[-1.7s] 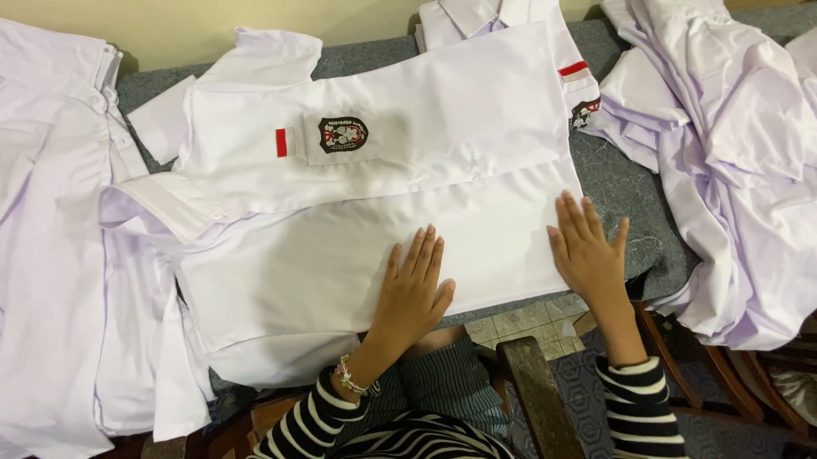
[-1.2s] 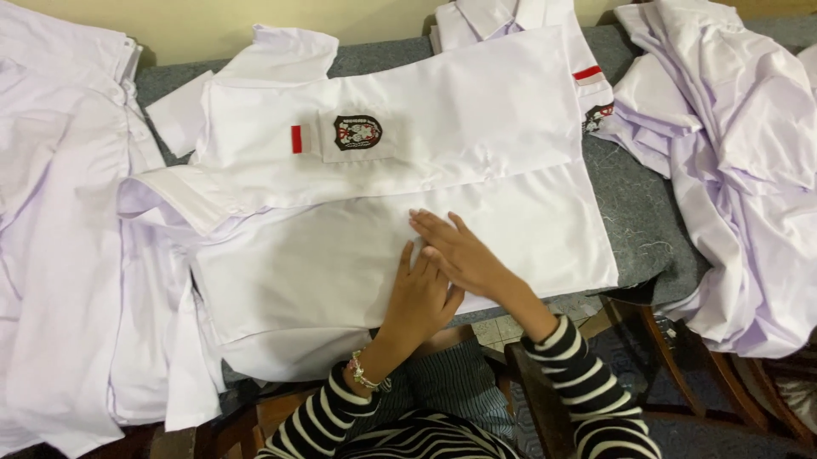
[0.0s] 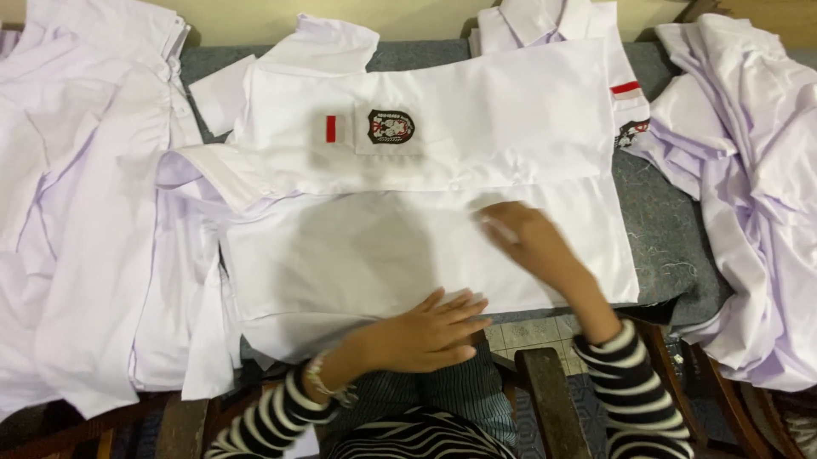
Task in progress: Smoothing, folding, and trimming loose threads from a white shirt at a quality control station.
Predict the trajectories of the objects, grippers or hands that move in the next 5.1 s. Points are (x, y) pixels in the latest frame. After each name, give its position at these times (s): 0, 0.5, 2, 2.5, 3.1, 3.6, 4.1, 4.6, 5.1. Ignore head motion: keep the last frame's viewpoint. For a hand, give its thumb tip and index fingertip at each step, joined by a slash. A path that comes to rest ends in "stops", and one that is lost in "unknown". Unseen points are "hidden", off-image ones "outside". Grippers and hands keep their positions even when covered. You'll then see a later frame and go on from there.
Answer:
left hand: (473, 349)/(488, 319) (357, 231)/(352, 197) (300, 232)/(305, 203) (283, 230)/(283, 200) (284, 228)/(277, 196) (273, 215)/(268, 188) (273, 217)/(267, 192) (274, 218)/(265, 192) (442, 276)/(440, 238)
right hand: (488, 228)/(480, 215) (375, 211)/(369, 198) (425, 299)/(419, 293) (418, 355)/(399, 283) (342, 296)/(328, 253) (335, 274)/(320, 236) (418, 234)/(410, 202) (515, 214)/(512, 189) (483, 245)/(479, 212)

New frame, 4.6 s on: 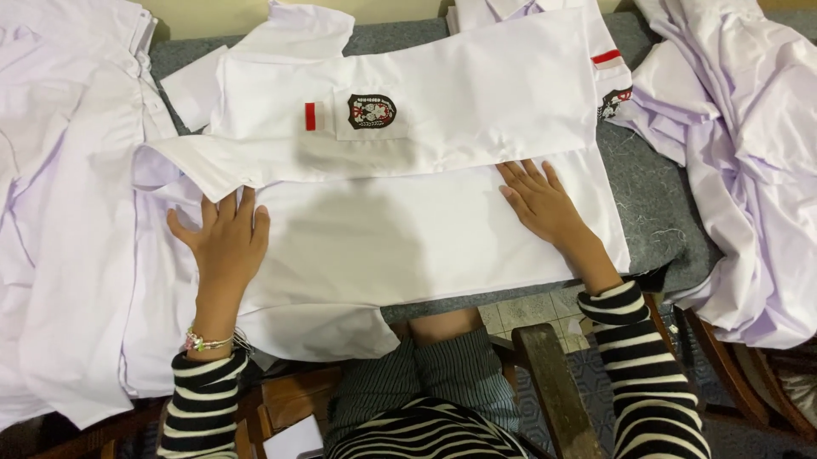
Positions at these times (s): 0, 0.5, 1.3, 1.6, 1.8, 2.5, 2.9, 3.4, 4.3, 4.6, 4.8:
left hand: (258, 212)/(247, 187) (432, 257)/(427, 220) (432, 260)/(432, 223) (433, 263)/(433, 226) (424, 281)/(427, 243) (271, 270)/(251, 239) (269, 269)/(236, 241) (289, 261)/(257, 225) (298, 257)/(267, 222) (298, 245)/(257, 212) (325, 234)/(303, 202)
right hand: (502, 192)/(497, 168) (472, 224)/(466, 192) (503, 252)/(498, 220) (563, 245)/(562, 215) (573, 247)/(568, 216) (352, 306)/(323, 280) (344, 333)/(323, 294) (421, 279)/(405, 246) (558, 234)/(561, 201) (531, 218)/(534, 189) (472, 227)/(466, 196)

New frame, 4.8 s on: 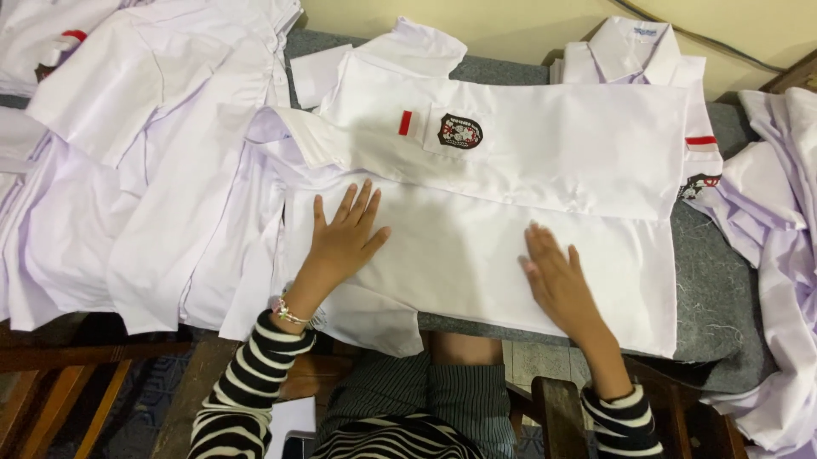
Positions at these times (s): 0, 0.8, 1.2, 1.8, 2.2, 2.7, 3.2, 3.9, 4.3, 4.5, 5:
left hand: (389, 227)/(377, 193) (319, 167)/(315, 142) (334, 172)/(305, 155) (322, 154)/(316, 140) (328, 165)/(332, 150) (343, 168)/(344, 157) (350, 169)/(344, 160) (355, 165)/(343, 158) (344, 164)/(345, 159) (341, 161)/(345, 158) (347, 153)/(346, 145)
right hand: (527, 261)/(528, 231) (422, 210)/(418, 195) (348, 175)/(351, 152) (359, 155)/(367, 157) (353, 157)/(358, 158) (370, 143)/(367, 160) (372, 156)/(374, 150) (372, 158)/(375, 150) (363, 164)/(365, 161) (363, 161)/(363, 159) (359, 160)/(355, 159)

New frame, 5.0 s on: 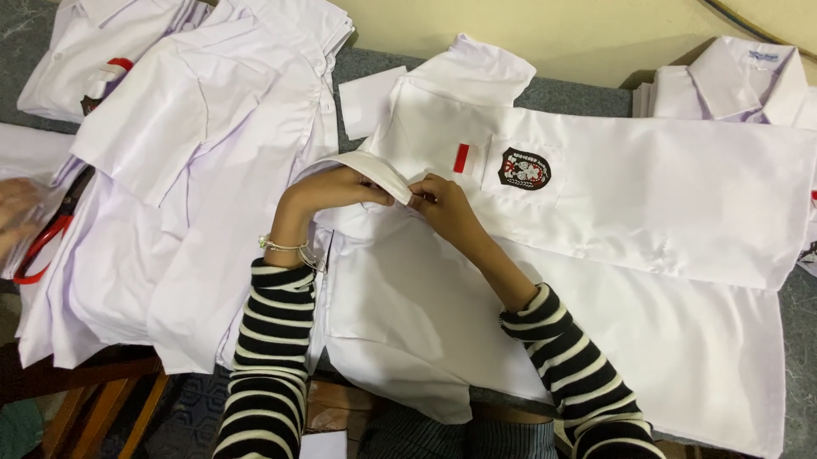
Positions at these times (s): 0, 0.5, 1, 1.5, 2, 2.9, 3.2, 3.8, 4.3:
left hand: (398, 204)/(395, 187) (408, 203)/(379, 168) (394, 199)/(378, 165) (397, 197)/(376, 165) (399, 201)/(375, 168) (402, 221)/(383, 185) (404, 215)/(383, 177) (401, 209)/(385, 170) (394, 192)/(373, 164)

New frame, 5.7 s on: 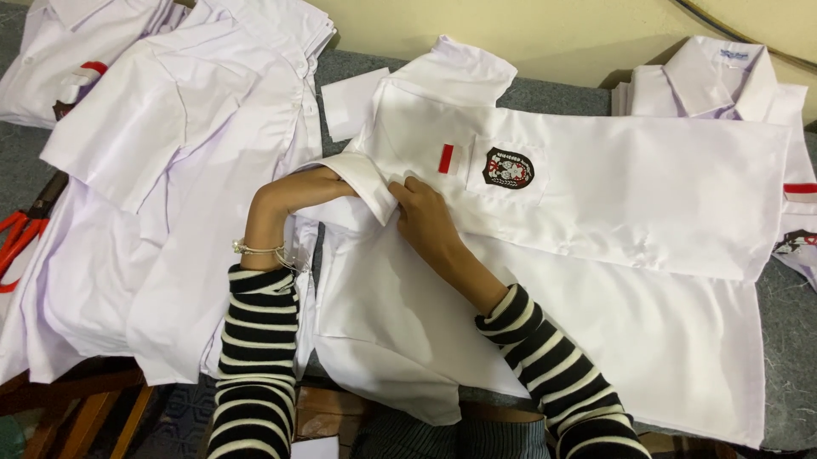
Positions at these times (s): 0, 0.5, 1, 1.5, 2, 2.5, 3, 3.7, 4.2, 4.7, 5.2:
left hand: (376, 193)/(367, 171) (371, 192)/(363, 169) (373, 186)/(366, 172) (370, 187)/(359, 168) (336, 205)/(333, 188) (363, 205)/(349, 172) (345, 208)/(346, 181) (349, 208)/(350, 180) (351, 207)/(352, 177) (350, 208)/(355, 182) (343, 206)/(351, 182)
right hand: (404, 200)/(395, 200) (399, 205)/(390, 202) (412, 199)/(406, 186) (399, 202)/(397, 201) (383, 206)/(385, 201) (382, 213)/(386, 206) (388, 212)/(389, 209) (394, 219)/(391, 210) (395, 213)/(391, 209) (392, 211)/(390, 208) (393, 220)/(387, 207)

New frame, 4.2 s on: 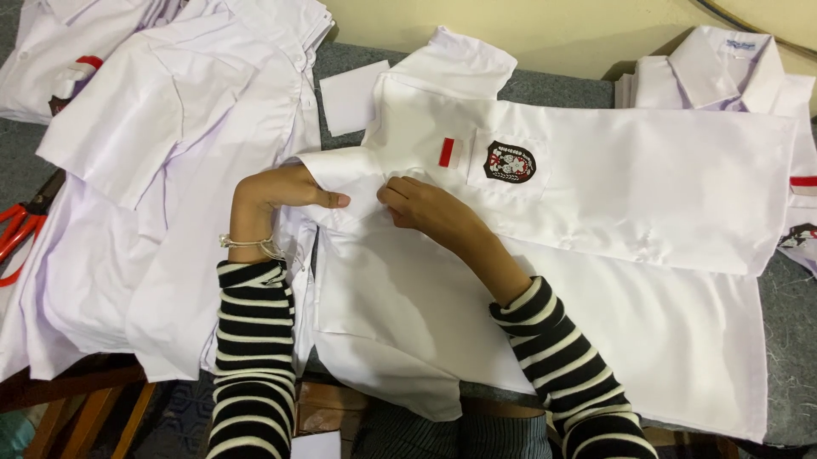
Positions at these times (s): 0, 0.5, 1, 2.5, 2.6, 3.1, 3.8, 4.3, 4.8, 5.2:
left hand: (350, 202)/(352, 172) (349, 203)/(354, 177) (343, 201)/(350, 177) (367, 206)/(357, 169) (364, 206)/(353, 170) (367, 206)/(353, 169) (355, 181)/(342, 158) (336, 193)/(321, 164) (344, 195)/(320, 173) (340, 194)/(311, 175)
right hand: (396, 208)/(392, 204) (393, 207)/(390, 204) (393, 215)/(387, 202) (395, 211)/(390, 208) (393, 210)/(388, 206) (393, 208)/(389, 204) (383, 208)/(388, 198) (383, 211)/(380, 193) (441, 228)/(433, 195) (557, 233)/(549, 201)

